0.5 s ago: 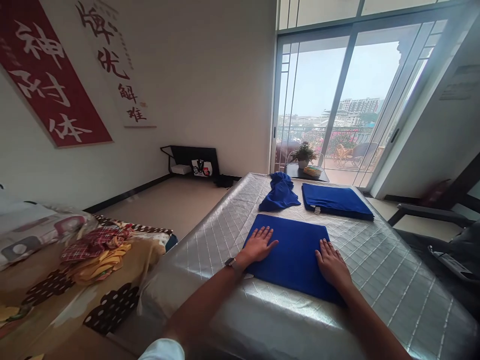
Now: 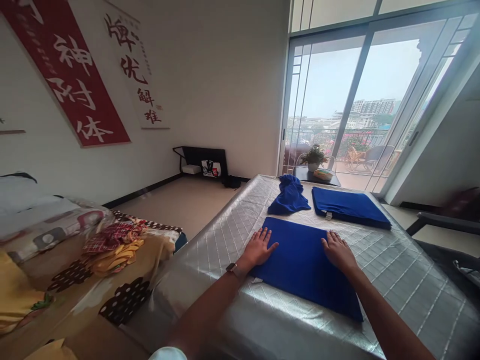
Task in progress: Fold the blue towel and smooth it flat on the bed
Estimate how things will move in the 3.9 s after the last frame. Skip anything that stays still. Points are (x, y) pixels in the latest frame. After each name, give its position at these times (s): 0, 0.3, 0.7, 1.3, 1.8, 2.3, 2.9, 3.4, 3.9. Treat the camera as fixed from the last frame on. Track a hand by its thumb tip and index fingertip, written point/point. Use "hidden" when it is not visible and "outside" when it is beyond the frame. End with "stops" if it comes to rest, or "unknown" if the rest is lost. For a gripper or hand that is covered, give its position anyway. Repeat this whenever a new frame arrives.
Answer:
left hand: (278, 244)/(270, 231) (282, 239)/(273, 229) (332, 245)/(329, 235) (280, 227)/(272, 219) (292, 227)/(282, 219) (318, 248)/(313, 237) unknown

